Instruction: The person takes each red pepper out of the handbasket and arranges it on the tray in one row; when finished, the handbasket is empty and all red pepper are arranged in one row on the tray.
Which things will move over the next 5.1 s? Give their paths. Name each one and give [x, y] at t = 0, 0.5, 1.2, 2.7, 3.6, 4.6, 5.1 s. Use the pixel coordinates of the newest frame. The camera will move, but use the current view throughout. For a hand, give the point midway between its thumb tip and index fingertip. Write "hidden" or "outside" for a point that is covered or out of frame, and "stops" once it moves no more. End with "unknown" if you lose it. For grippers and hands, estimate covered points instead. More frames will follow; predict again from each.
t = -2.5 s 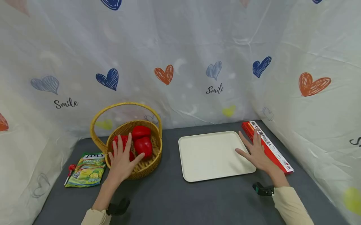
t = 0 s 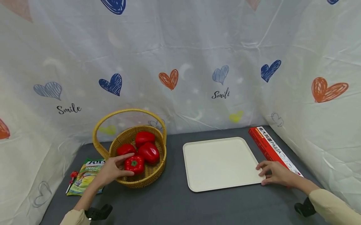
red bell pepper: [134, 164] [132, 162] [156, 158] [231, 144] [237, 141] stops
left hand: [132, 163] [128, 159] [152, 154] [230, 140] [235, 139] stops
right hand: [258, 181] [258, 180] [262, 186] [262, 191] stops

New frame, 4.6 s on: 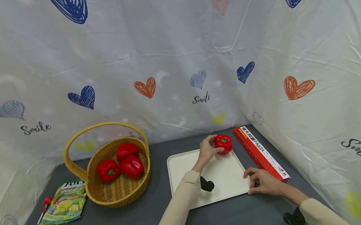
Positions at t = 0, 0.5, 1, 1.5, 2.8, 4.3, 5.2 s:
red bell pepper: [108, 171] [108, 171] [108, 171] [108, 171] [107, 170] [111, 174] [122, 169]
left hand: [220, 142] [219, 142] [208, 144] [148, 165] [106, 169] [111, 170] [118, 165]

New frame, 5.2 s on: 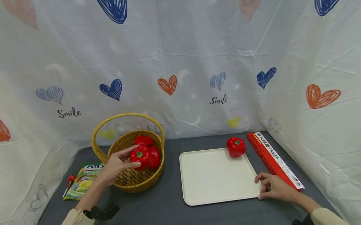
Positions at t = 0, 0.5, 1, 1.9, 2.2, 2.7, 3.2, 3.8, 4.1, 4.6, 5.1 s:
red bell pepper: [141, 157] [175, 160] [202, 155] [210, 149] [217, 149] stops
left hand: [138, 154] [171, 156] [199, 152] [208, 145] [216, 144] [218, 143] [218, 145] [214, 144] [198, 146] [130, 141] [137, 143]

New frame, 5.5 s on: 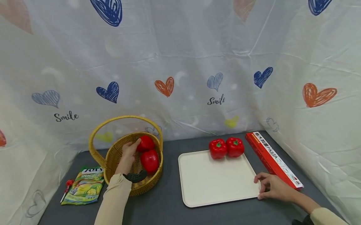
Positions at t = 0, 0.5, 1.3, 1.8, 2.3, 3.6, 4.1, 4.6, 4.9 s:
red bell pepper: [146, 144] [147, 146] [150, 147] [150, 147] [141, 149] [185, 158] [197, 154] [203, 151] [203, 150]
left hand: [134, 141] [142, 144] [146, 146] [146, 146] [137, 146] [181, 153] [196, 150] [201, 147] [201, 147]

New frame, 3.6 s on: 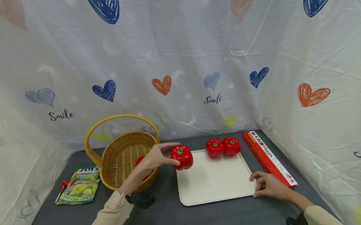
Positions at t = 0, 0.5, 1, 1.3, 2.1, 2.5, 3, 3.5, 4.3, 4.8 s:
red bell pepper: [182, 157] [194, 153] [200, 150] stops
red bell pepper: [142, 166] [142, 166] [142, 166] [142, 166] [142, 166] [144, 166] [144, 168] [137, 168] [143, 157] [174, 156]
left hand: [178, 153] [193, 150] [198, 146] [198, 146] [144, 150] [139, 157] [142, 158] [135, 164] [141, 154] [173, 154]

